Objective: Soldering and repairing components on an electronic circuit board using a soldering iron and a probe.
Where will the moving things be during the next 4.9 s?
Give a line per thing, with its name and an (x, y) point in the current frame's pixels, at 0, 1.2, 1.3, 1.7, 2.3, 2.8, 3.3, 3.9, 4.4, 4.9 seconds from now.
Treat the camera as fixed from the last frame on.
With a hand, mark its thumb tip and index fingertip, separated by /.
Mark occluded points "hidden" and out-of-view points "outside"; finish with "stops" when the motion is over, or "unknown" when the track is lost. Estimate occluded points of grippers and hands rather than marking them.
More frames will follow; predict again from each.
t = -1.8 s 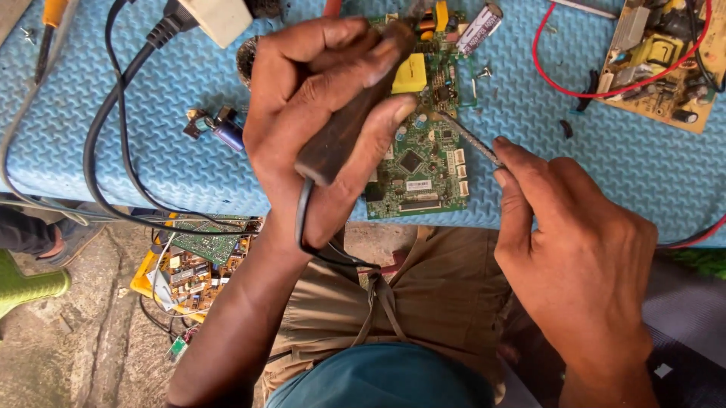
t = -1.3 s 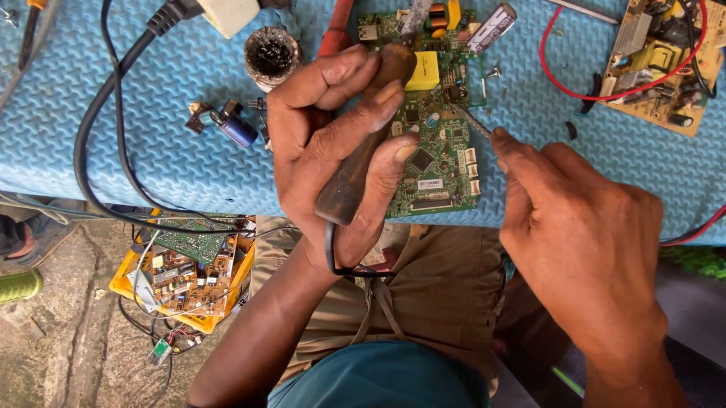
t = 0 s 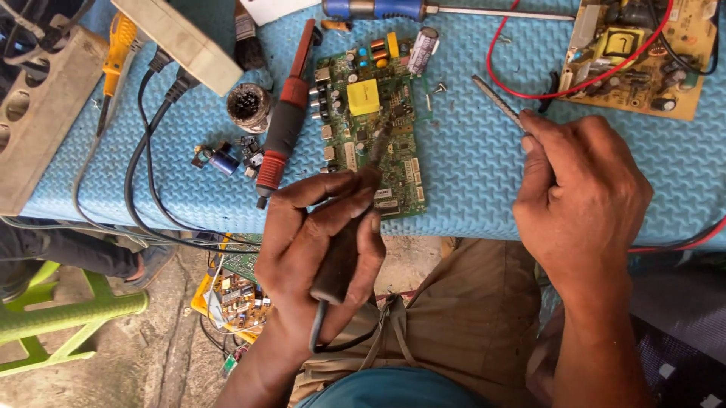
soldering iron with brown wooden handle: (361, 202) (392, 176) (393, 177) (397, 176) (391, 182) (391, 183) (387, 182) (369, 207) (360, 242) (369, 239)
thin metal probe: (524, 125) (534, 125) (532, 125) (533, 125) (530, 127) (530, 128) (529, 127) (525, 130) (527, 127) (538, 96)
left hand: (372, 219)/(367, 196) (402, 191)/(400, 177) (408, 195)/(400, 178) (403, 192)/(401, 183) (400, 201)/(396, 189) (400, 202)/(396, 188) (397, 204)/(393, 191) (386, 216)/(382, 201) (383, 240)/(375, 224) (385, 234)/(377, 225)
right hand: (536, 139)/(522, 121) (546, 135)/(534, 117) (544, 135)/(533, 120) (545, 135)/(533, 119) (542, 134)/(531, 118) (542, 134)/(532, 120) (539, 135)/(531, 121) (538, 137)/(527, 121) (540, 137)/(531, 119) (537, 104)/(539, 84)

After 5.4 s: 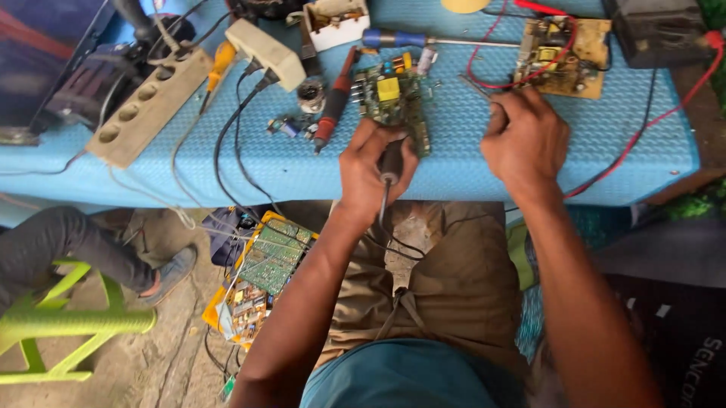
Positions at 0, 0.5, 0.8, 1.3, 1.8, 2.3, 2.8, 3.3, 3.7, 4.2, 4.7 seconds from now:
soldering iron with brown wooden handle: (394, 142) (398, 141) (402, 137) (398, 128) (389, 126) (385, 129) (384, 129) (377, 130) (375, 135) (380, 135) (380, 144)
thin metal probe: (492, 100) (493, 102) (504, 90) (437, 123) (430, 126) (430, 126) (435, 123) (429, 129) (461, 116) (493, 89) (496, 85)
left hand: (405, 142)/(406, 137) (410, 140)/(410, 130) (413, 139)/(414, 124) (410, 130)/(409, 117) (402, 133)/(397, 122) (400, 138)/(394, 121) (401, 137)/(394, 122) (392, 139)/(387, 124) (387, 137)/(386, 128) (394, 137)/(390, 128) (391, 150)/(391, 134)
right hand: (495, 108)/(493, 104) (498, 110)/(495, 103) (512, 98)/(502, 81) (437, 128)/(433, 125) (429, 135)/(434, 127) (430, 137)/(431, 134) (433, 133)/(434, 131) (427, 139)/(425, 142) (458, 128)/(456, 123) (498, 100)/(495, 80) (507, 99)/(496, 77)

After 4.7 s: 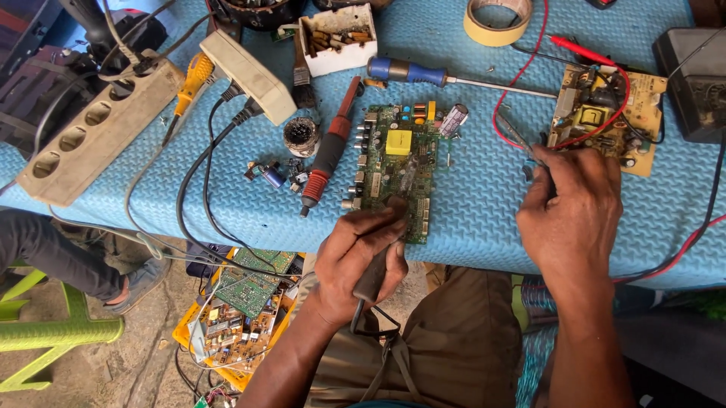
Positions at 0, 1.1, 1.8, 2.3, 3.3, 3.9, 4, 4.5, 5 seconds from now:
soldering iron with brown wooden handle: (386, 236) (513, 260) (606, 149) (489, 157) (333, 122) (417, 158) (474, 180) (467, 227) (405, 227)
thin metal probe: (533, 156) (516, 171) stops
left hand: (400, 245)/(400, 225) (485, 363)/(515, 319) (411, 252)/(395, 227) (359, 250)/(350, 244) (315, 231)/(296, 215) (320, 239)/(296, 220) (332, 244)/(307, 224) (392, 260)/(396, 236) (384, 257)/(388, 238)
right hand: (545, 175)/(534, 146) (512, 291)/(528, 287) (594, 189)/(620, 157) (501, 170)/(494, 137) (326, 120)/(329, 125) (421, 169)/(421, 144) (484, 208)/(492, 165) (476, 245)/(485, 220) (391, 240)/(410, 223)

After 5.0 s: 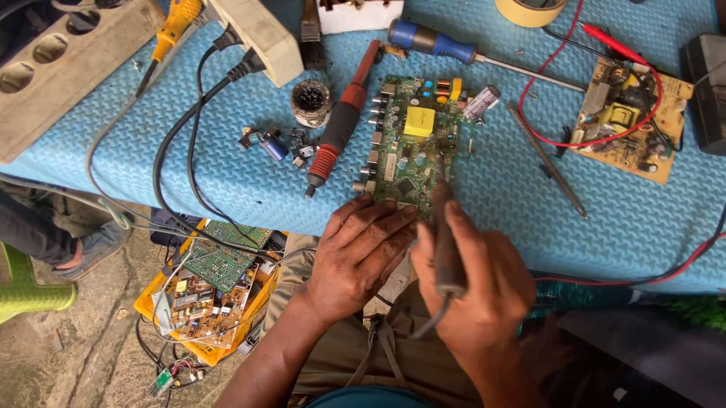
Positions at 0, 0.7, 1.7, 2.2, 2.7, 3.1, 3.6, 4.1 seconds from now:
soldering iron with brown wooden handle: (444, 215) (434, 212) (432, 209) (452, 223) (652, 167) (636, 162) (628, 164) (629, 172)
green circuit board with yellow transformer: (413, 148) (413, 148) (413, 148) (413, 148) (413, 148) (420, 139) (420, 132) outside
left hand: (409, 245)/(414, 224) (401, 248)/(398, 239) (401, 252)/(399, 237) (410, 247)/(414, 232) (396, 234)/(416, 218) (411, 199)/(409, 200) (403, 189)/(402, 177) outside
right hand: (424, 228)/(451, 211) (407, 218)/(438, 205) (407, 216)/(437, 209) (441, 233)/(462, 222) (619, 213)/(667, 175) (607, 197)/(648, 174) stops

